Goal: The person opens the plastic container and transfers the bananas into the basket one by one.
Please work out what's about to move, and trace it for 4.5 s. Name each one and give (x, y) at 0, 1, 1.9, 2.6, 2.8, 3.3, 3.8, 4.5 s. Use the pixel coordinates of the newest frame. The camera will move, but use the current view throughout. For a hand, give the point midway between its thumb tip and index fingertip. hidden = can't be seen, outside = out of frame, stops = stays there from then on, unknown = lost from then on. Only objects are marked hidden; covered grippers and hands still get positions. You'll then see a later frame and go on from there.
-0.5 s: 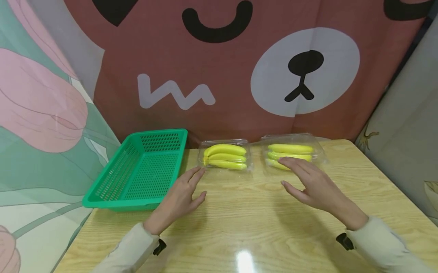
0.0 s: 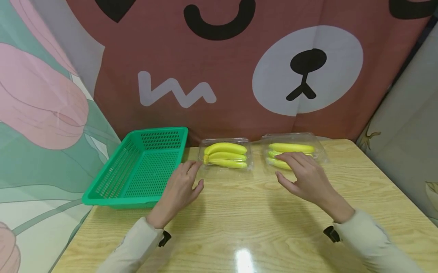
right hand: (278, 165) (266, 163) (257, 170) (254, 169) (254, 169) (253, 169) (254, 170) (256, 171)

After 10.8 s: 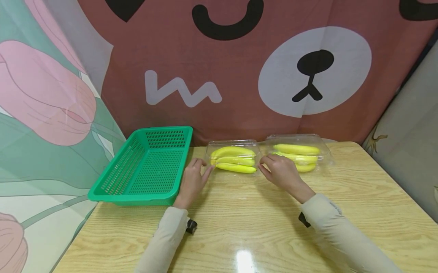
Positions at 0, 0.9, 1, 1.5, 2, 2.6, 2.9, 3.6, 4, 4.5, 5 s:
clear plastic clamshell container: (233, 157) (233, 157) (233, 157) (234, 157) (233, 156) (233, 156) (233, 154) (235, 152) (236, 150) stops
left hand: (212, 167) (211, 158) (210, 157) (207, 152) (206, 149) (205, 144) (205, 141) (208, 134) (208, 129) (207, 125) (207, 123)
right hand: (262, 166) (263, 156) (263, 155) (265, 150) (265, 146) (264, 142) (265, 139) (266, 130) (267, 128) (265, 124) (266, 121)

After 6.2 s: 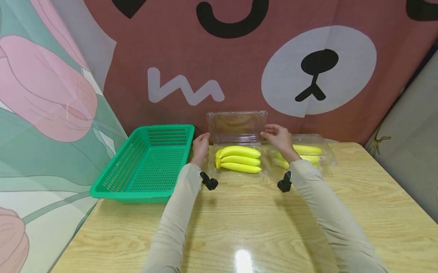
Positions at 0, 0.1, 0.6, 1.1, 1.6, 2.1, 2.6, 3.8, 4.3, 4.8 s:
left hand: (210, 134) (210, 134) (210, 134) (210, 134) (210, 134) (210, 133) (211, 129) (219, 146) (219, 157) (219, 161)
right hand: (266, 129) (266, 129) (266, 127) (266, 126) (266, 126) (268, 125) (269, 122) (269, 134) (266, 147) (262, 158)

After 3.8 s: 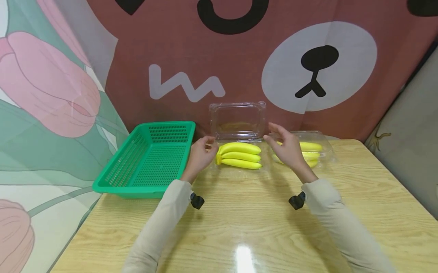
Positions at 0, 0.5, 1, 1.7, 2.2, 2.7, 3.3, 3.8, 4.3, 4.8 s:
left hand: (219, 142) (220, 153) (220, 157) unknown
right hand: (269, 130) (266, 143) (262, 154) (261, 159) stops

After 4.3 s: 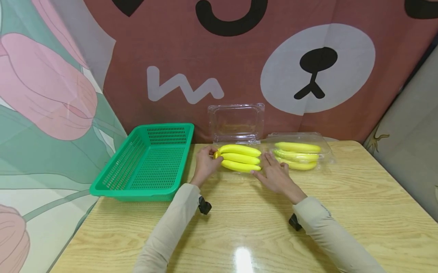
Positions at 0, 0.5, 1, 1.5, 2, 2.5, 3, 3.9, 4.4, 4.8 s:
bunch of three yellow bananas: (239, 158) (235, 158) (232, 153) (227, 150) (226, 149) (224, 147) (219, 145) (203, 147) (191, 147) (182, 148)
left hand: (222, 155) (219, 154) (213, 150) (207, 149) (204, 148) (202, 147) (196, 147) (180, 148) (168, 150) (158, 153)

